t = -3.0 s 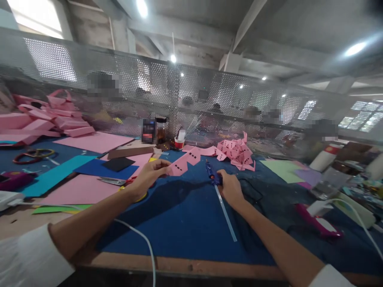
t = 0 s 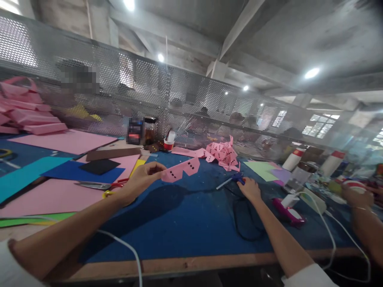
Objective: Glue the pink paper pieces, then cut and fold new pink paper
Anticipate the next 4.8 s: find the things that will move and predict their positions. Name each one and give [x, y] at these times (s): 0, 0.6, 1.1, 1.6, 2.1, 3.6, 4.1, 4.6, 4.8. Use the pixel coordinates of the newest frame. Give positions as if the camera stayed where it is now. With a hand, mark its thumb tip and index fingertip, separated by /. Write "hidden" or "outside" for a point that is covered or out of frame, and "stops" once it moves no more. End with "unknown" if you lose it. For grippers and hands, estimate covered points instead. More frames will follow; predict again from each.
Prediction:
pink paper cutout with black squares: [180, 169] [188, 186] [184, 192] [183, 192] [183, 191] [222, 138] [222, 140] [220, 140] [218, 141]
left hand: [168, 172]/[168, 172] [171, 182]/[173, 184] [173, 183]/[175, 183] [166, 175]/[168, 177] [166, 177]/[168, 178] [164, 177]/[167, 175] [166, 179]/[167, 178] [164, 177]/[166, 176] [162, 176]/[164, 177]
right hand: [240, 182]/[243, 179] [213, 167]/[209, 165] [207, 176]/[202, 179] [209, 178]/[204, 179] [207, 177]/[202, 181] [236, 137]/[234, 140] [230, 138]/[232, 137] [230, 140]/[230, 141] [225, 137]/[223, 138]

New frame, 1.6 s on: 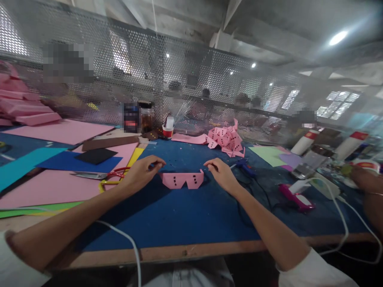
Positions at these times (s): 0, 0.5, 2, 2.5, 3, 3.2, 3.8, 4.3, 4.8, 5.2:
pink paper cutout with black squares: [183, 179] [183, 179] [225, 122] [225, 124] stops
left hand: [163, 164]/[166, 165] [163, 165]/[166, 166] [161, 165]/[165, 164] [163, 168]/[165, 167] [161, 165]/[164, 164] [159, 164]/[162, 165] [153, 159]/[157, 160] [150, 157]/[154, 158] [146, 153]/[150, 154] [142, 153]/[146, 153]
right hand: [210, 165]/[204, 166] [207, 165]/[202, 169] [241, 120]/[239, 123] [234, 122]/[236, 120] [234, 123]/[234, 124] [228, 120]/[226, 122] [180, 161]/[174, 161] [178, 160]/[169, 160] [178, 163]/[170, 166] [176, 164]/[167, 166]

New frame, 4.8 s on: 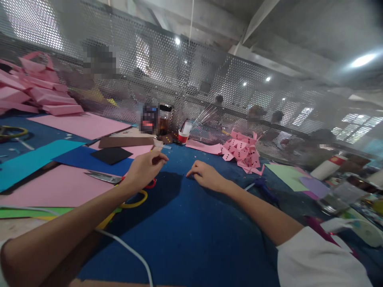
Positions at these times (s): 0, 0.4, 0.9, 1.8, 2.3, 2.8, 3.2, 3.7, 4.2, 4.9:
brown paper sheet: [126, 141] [126, 141] [126, 141] [126, 141] [137, 142] [129, 133] [125, 124] [126, 118] [123, 119] [118, 121]
red and yellow scissors: [119, 180] [119, 180] [119, 180] [119, 180] [119, 180] [119, 180] [119, 180] [119, 180] [118, 182] [136, 184]
left hand: [165, 161]/[168, 162] [159, 159]/[163, 159] [155, 158]/[158, 158] [137, 146]/[136, 140] [135, 147]/[133, 141] [129, 139]/[125, 132] [120, 125]/[117, 121] [119, 112]/[118, 111] unknown
right hand: [194, 174]/[185, 176] [192, 175]/[182, 175] [191, 176]/[184, 180] [193, 200]/[183, 205] [194, 201]/[185, 204] [194, 201]/[185, 205] [194, 201]/[185, 204] [190, 194]/[182, 194] [130, 194]/[140, 183] [150, 201]/[160, 187]

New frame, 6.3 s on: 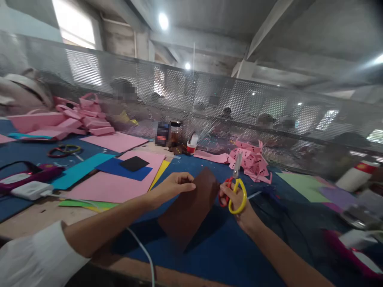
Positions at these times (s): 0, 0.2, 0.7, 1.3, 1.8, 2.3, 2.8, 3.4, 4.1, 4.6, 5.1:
brown paper sheet: [190, 209] [191, 210] [186, 211] [182, 207] [179, 213] [181, 212] [179, 213] [175, 195] stops
red and yellow scissors: [235, 179] [237, 178] [235, 179] [234, 180] [232, 181] [234, 179] [233, 179] [226, 190] [224, 192] stops
left hand: [197, 186]/[194, 187] [197, 187]/[194, 188] [196, 186]/[192, 188] [196, 188]/[191, 191] [198, 190]/[196, 193] [199, 188]/[197, 191] [197, 189]/[194, 192] [189, 175]/[189, 175] [189, 176]/[191, 175] stops
right hand: [222, 183]/[222, 190] [222, 183]/[222, 187] [221, 186]/[222, 191] [221, 189]/[220, 189] [219, 191]/[218, 193] [220, 187]/[219, 191] [221, 191]/[219, 191] [226, 205]/[225, 205] [227, 210]/[228, 209] [226, 211]/[228, 212] [226, 209]/[231, 211]

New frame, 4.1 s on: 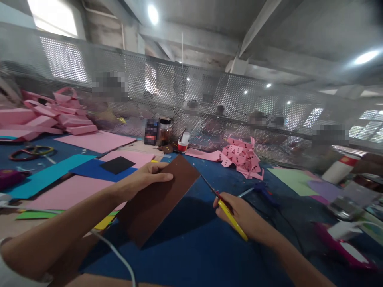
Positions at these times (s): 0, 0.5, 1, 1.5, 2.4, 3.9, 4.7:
right hand: [218, 211]/[219, 210] [217, 212]/[219, 212] [217, 210]/[222, 212] [218, 210]/[222, 211] [218, 210]/[223, 213] [218, 210]/[226, 215] [217, 211]/[222, 213]

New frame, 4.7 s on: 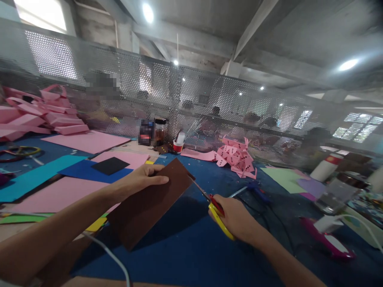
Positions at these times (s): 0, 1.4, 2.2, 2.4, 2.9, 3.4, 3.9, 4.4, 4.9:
brown paper sheet: [151, 203] [147, 214] stops
left hand: [172, 179]/[175, 179] [172, 190]/[176, 187] [171, 192]/[172, 190] [172, 191]/[173, 190] [173, 191]/[174, 190] [174, 188]/[177, 189] [174, 188]/[176, 189] [174, 188]/[177, 188] [173, 188]/[173, 190]

